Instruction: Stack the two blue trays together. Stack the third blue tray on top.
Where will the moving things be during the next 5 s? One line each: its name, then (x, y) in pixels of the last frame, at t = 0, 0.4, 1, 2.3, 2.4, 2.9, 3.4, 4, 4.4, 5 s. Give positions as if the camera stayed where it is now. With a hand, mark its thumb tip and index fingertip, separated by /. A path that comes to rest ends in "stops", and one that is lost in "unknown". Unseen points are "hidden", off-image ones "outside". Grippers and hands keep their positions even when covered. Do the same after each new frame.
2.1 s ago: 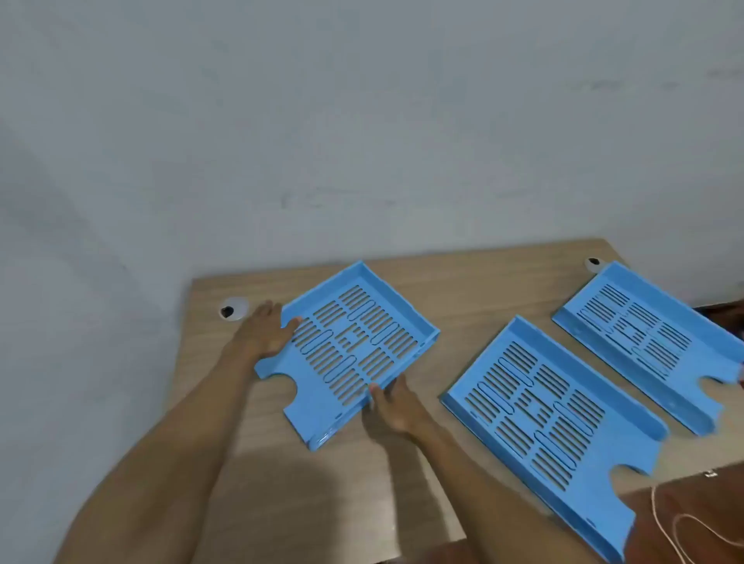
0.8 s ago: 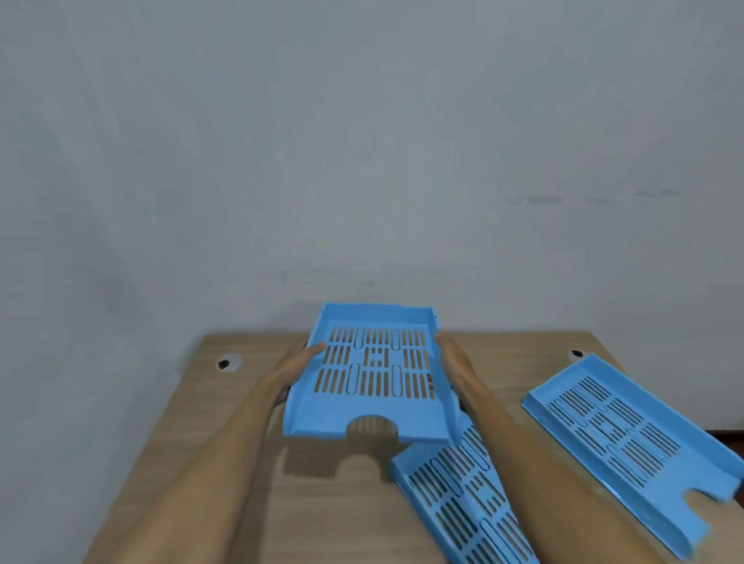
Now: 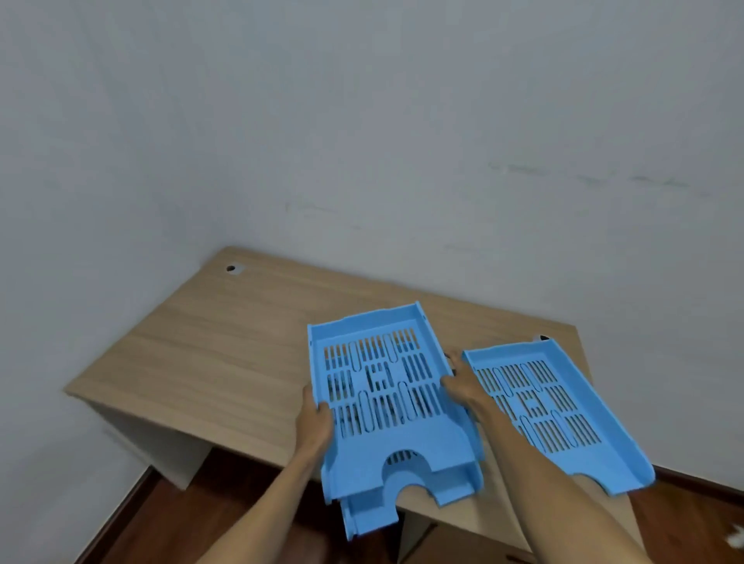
blue plastic paper tray: (385, 395) (392, 417) (388, 408) (349, 328) stops
blue plastic paper tray: (395, 436) (395, 436) (388, 426) (349, 347) stops
blue plastic paper tray: (543, 413) (543, 413) (543, 413) (543, 413) (543, 413) (543, 413) (543, 413) (539, 417) (536, 423) (531, 382)
left hand: (321, 404)/(322, 380) (336, 435)/(332, 412) (330, 414)/(327, 391) (308, 313)/(313, 305) (307, 314)/(309, 307) (305, 313)/(309, 304) (341, 268)/(340, 269) (493, 376)/(487, 377) (518, 403)/(504, 406) (494, 353)/(489, 343)
right hand: (448, 379)/(438, 352) (460, 404)/(447, 377) (448, 397)/(444, 377) (394, 333)/(390, 332) (399, 333)/(392, 334) (397, 330)/(392, 338) (461, 299)/(456, 313) (625, 364)/(613, 376) (614, 410)/(623, 419) (611, 379)/(613, 388)

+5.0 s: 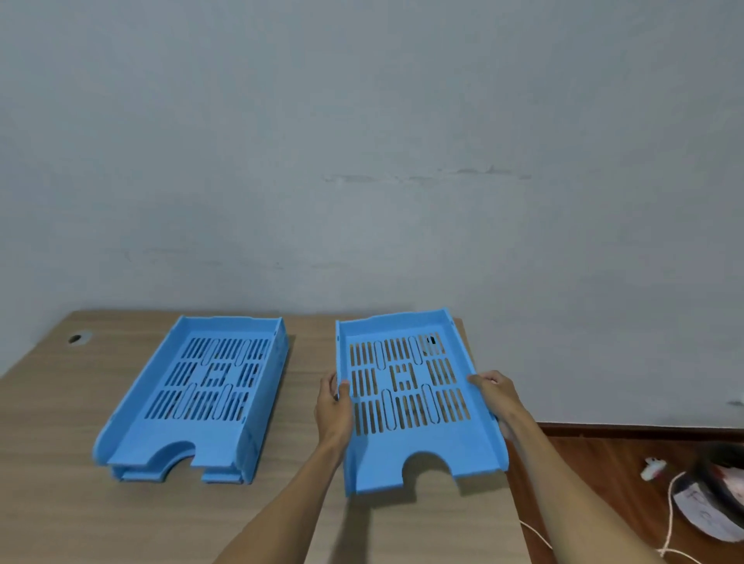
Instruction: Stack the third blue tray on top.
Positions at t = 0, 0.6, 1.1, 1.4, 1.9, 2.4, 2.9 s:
blue plastic paper tray: (408, 393) (296, 359) (208, 367) (212, 375) (222, 373) (216, 372) (214, 375)
left hand: (343, 382)/(341, 371) (209, 345)/(206, 341) (112, 354)/(131, 351) (118, 361)/(136, 356) (132, 354)/(142, 350) (104, 366)/(147, 385) (111, 364)/(151, 379)
right hand: (466, 379)/(471, 387) (334, 340)/(337, 352) (234, 358)/(230, 357) (238, 368)/(238, 361) (244, 361)/(262, 359) (242, 366)/(231, 385) (250, 358)/(231, 375)

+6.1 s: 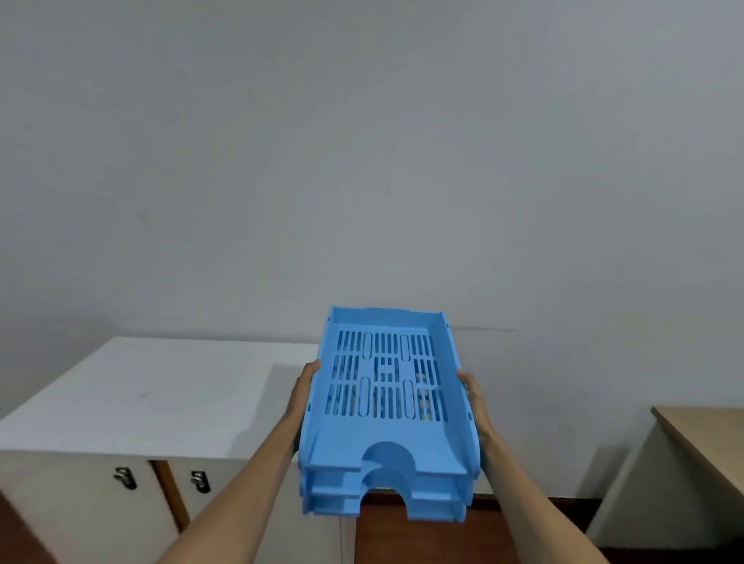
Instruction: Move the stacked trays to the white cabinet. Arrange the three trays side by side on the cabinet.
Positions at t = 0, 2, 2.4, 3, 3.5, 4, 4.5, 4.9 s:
blue plastic paper tray: (386, 407) hidden (295, 376) stops
blue plastic paper tray: (386, 427) hidden (298, 392) stops
blue plastic paper tray: (386, 386) hidden (291, 354) (281, 321) (186, 325) (106, 377) (89, 388) (88, 386)

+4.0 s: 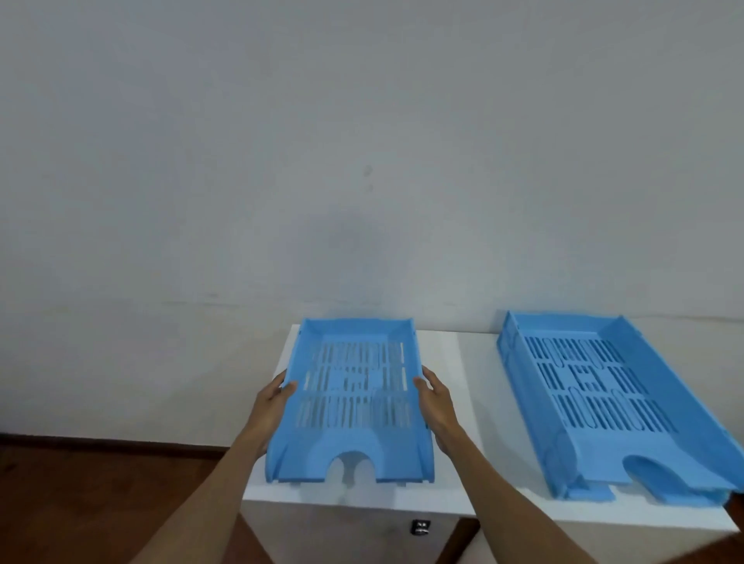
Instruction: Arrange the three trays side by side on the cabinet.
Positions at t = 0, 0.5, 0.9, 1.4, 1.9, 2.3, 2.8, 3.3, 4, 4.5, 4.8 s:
blue plastic paper tray: (599, 395) (599, 395) (599, 395) (599, 395) (599, 395) (603, 398) (590, 331) (473, 370) (467, 413) stops
blue plastic paper tray: (355, 394) (331, 405) stops
left hand: (296, 385)/(301, 373) (274, 394)/(277, 378) (312, 358)/(310, 350) (485, 338)/(492, 341) (569, 382)/(540, 380) (560, 400)/(552, 388) (536, 339)/(537, 325) (412, 377)/(417, 373) (410, 418)/(394, 396) (425, 423)/(394, 394) (438, 434)/(402, 390)
right hand: (419, 378)/(418, 366) (389, 402)/(386, 383) (439, 352)/(437, 335) (626, 352)/(620, 333) (708, 400)/(717, 377) (708, 407)/(686, 411) (698, 335)/(683, 321) (552, 377)/(544, 360) (543, 420)/(543, 395) (525, 429)/(541, 399) (527, 444)/(549, 397)

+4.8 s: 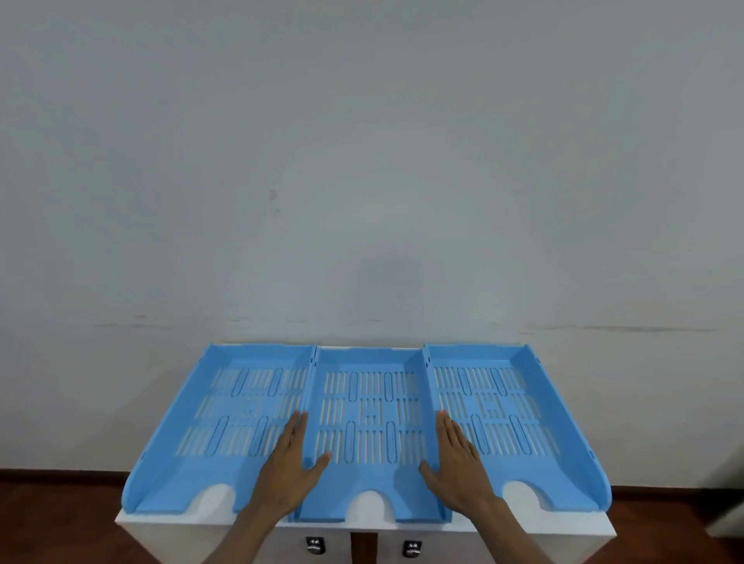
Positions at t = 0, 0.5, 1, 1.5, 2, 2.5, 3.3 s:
blue plastic paper tray: (370, 427) (371, 420) (372, 392) stops
blue plastic paper tray: (500, 420) (504, 420) (494, 396) stops
blue plastic paper tray: (237, 420) (240, 415) (254, 389) stops
left hand: (330, 449)/(301, 406) (325, 459)/(299, 411) (331, 422)/(306, 381) (326, 446)/(310, 400) (327, 453)/(311, 401) (329, 462)/(312, 404) (330, 452)/(307, 397)
right hand: (420, 457)/(446, 409) (422, 464)/(439, 418) (417, 427)/(434, 384) (430, 440)/(441, 410) (433, 453)/(453, 415) (444, 463)/(460, 415) (423, 439)/(438, 393)

